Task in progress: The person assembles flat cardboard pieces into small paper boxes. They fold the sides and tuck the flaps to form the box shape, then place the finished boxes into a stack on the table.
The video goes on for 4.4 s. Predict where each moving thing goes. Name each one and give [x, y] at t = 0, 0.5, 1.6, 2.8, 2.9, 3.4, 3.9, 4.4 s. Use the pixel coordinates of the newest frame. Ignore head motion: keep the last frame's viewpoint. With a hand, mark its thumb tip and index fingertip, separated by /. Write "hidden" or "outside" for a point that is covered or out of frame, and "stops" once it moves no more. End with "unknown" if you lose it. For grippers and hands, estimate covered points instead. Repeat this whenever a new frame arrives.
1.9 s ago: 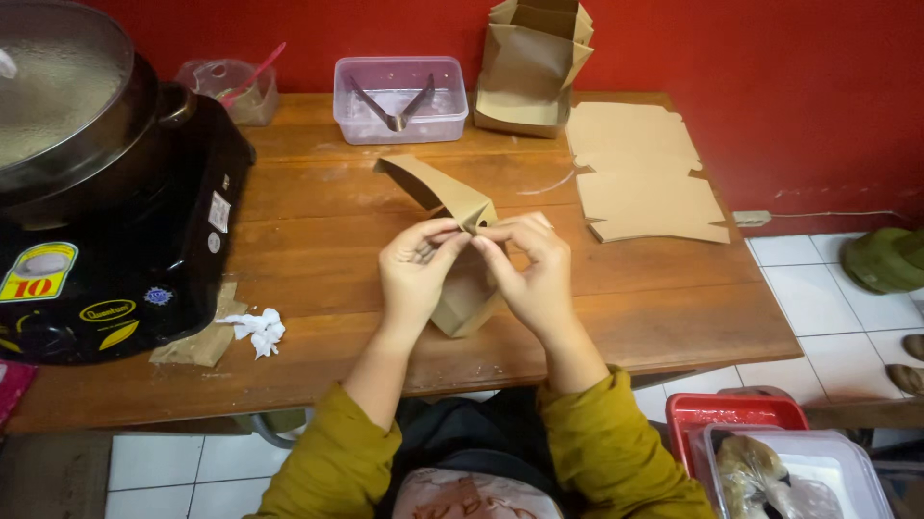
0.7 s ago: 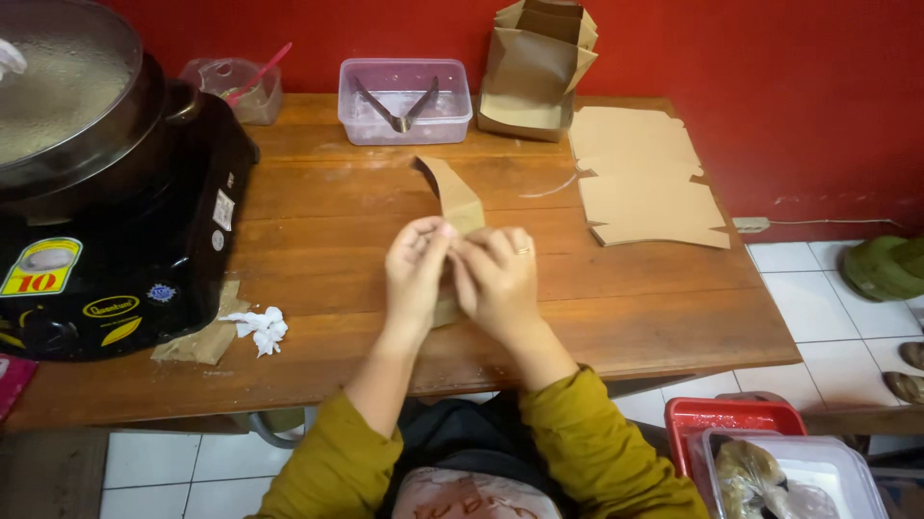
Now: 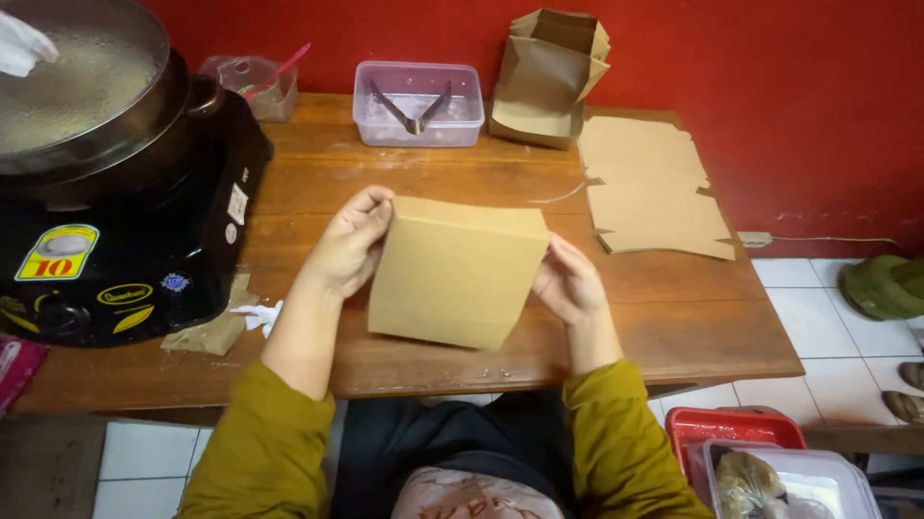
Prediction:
brown cardboard box: [456, 274] [466, 281] [393, 239] [381, 250] [384, 250] [385, 251] [391, 252] [391, 260]
left hand: [389, 208]/[393, 202] [489, 223]/[484, 224] [469, 241]/[467, 239] [452, 246]/[456, 244] [453, 248]/[456, 248] [458, 252]/[460, 247] [455, 252]/[454, 255] [461, 251]/[461, 250]
right hand: [552, 239]/[528, 227] [493, 259]/[489, 248] [481, 233]/[491, 236] [467, 241]/[468, 244] [466, 244]/[471, 248] [470, 250]/[479, 250] stops

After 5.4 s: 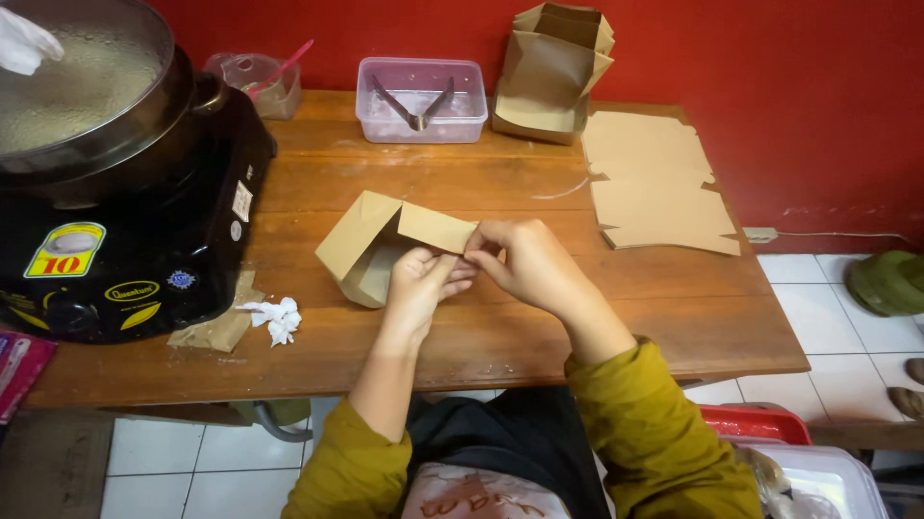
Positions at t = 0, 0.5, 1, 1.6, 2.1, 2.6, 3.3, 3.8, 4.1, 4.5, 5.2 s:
brown cardboard box: [391, 248] [387, 246] [387, 245] [387, 250] [379, 261] [385, 253] [439, 260] [461, 273] [457, 278] [457, 289] [468, 295]
left hand: [456, 250]/[457, 249] [456, 253]/[458, 247] [455, 256]/[451, 246] [456, 246]/[457, 228] [436, 223]/[429, 212] [454, 234]/[429, 205] [376, 211]/[380, 218] [420, 248]/[375, 188] [392, 230]/[397, 185] [388, 240]/[410, 200] [433, 250]/[421, 225]
right hand: [473, 259]/[474, 261] [468, 251]/[474, 249] [465, 250]/[472, 248] [463, 232]/[461, 233] [447, 250]/[454, 256] [462, 250]/[477, 206] [514, 254]/[501, 227] [536, 228]/[523, 204] [528, 253]/[532, 195] [532, 244]/[528, 193] [516, 226]/[515, 195]

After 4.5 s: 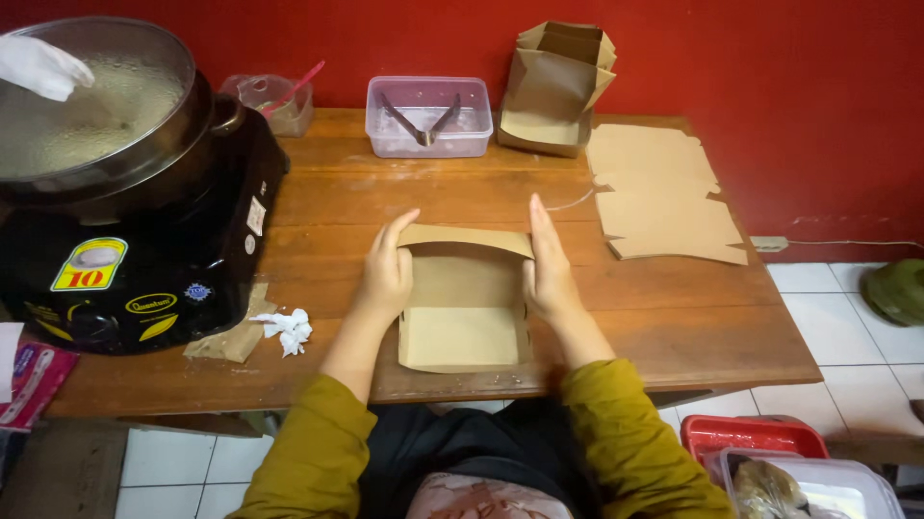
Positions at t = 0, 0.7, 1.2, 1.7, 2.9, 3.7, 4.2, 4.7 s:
brown cardboard box: [463, 298] [474, 305] [471, 309] [468, 326] [469, 351] [479, 345] [541, 244] [559, 137]
left hand: [396, 251]/[417, 212] [439, 260]/[427, 236] [420, 241]/[422, 217] [409, 240]/[416, 251] [419, 248]/[408, 283] [406, 244]/[437, 249] [484, 243]/[468, 235] [504, 149]/[490, 154]
right hand: [537, 254]/[532, 204] [521, 236]/[520, 206] [535, 233]/[523, 203] [520, 245]/[516, 237] [514, 252]/[522, 281] [544, 242]/[532, 248] [634, 209]/[656, 184] [603, 180]/[616, 155]

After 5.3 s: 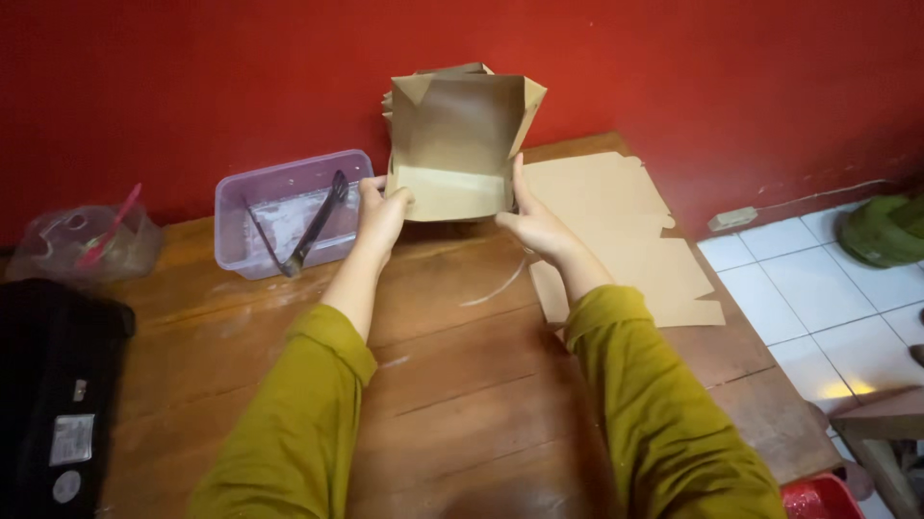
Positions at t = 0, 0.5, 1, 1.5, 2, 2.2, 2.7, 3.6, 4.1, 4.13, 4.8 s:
brown cardboard box: [456, 151] [457, 145] [452, 152] [449, 155] [445, 156] [446, 155] [445, 158] [444, 167] [432, 173] stops
left hand: [411, 197]/[390, 180] [400, 178]/[395, 177] [404, 189]/[390, 179] [399, 186]/[380, 169] [394, 186]/[383, 173] [391, 188]/[383, 170] [392, 189]/[385, 167] [396, 196]/[388, 164] [455, 256]/[450, 215] [469, 272]/[469, 232] [546, 336]/[548, 310]
right hand: [498, 231]/[522, 154] [489, 204]/[513, 139] [487, 194]/[502, 173] [487, 181]/[503, 174] [489, 186]/[490, 152] [483, 194]/[490, 145] [489, 190]/[501, 148] [487, 196]/[496, 162] [569, 278]/[565, 253] [572, 289]/[568, 262] [571, 358]/[568, 313]

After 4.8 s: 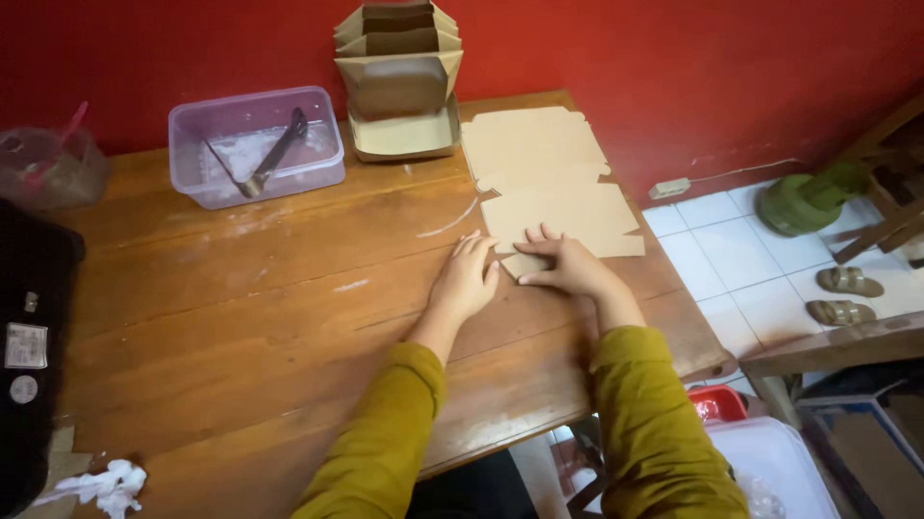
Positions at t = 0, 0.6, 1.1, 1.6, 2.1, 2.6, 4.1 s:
flat die-cut cardboard sheet: [547, 187] [547, 186] [547, 184] [526, 204] [425, 293] [345, 314] [353, 316]
left hand: [496, 266]/[498, 243] [487, 257]/[493, 240] [486, 258]/[493, 241] [499, 282]/[502, 251] [373, 379]/[378, 370] [336, 421]/[337, 416] [303, 416]/[283, 393]
right hand: [518, 283]/[517, 245] [522, 283]/[516, 252] [529, 262]/[524, 258] [513, 267]/[514, 266] [464, 374]/[445, 365] [372, 413]/[372, 410] [421, 391]/[433, 364]

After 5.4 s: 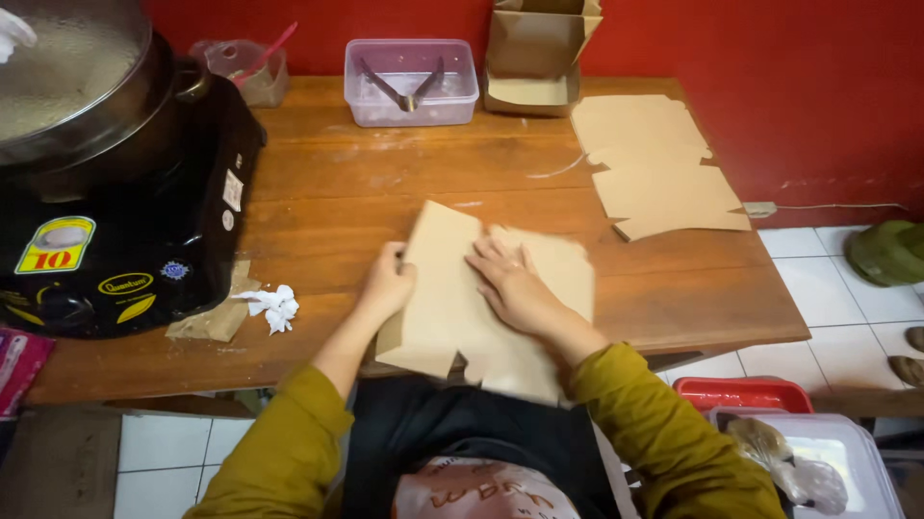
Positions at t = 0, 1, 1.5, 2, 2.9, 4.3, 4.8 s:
flat die-cut cardboard sheet: [484, 306] [496, 257] [454, 259] [462, 261] [406, 261] [456, 263] [435, 262]
left hand: [410, 264]/[407, 246] [504, 255]/[457, 201] [397, 241]/[404, 199] [444, 305]/[450, 256] [366, 238]/[348, 195] [492, 292]/[493, 244] [494, 297]/[475, 238]
right hand: [481, 290]/[469, 259] [464, 273]/[480, 212] [448, 269]/[439, 248] [556, 233]/[574, 210] [393, 246]/[439, 207] [533, 234]/[536, 196] [478, 243]/[504, 206]

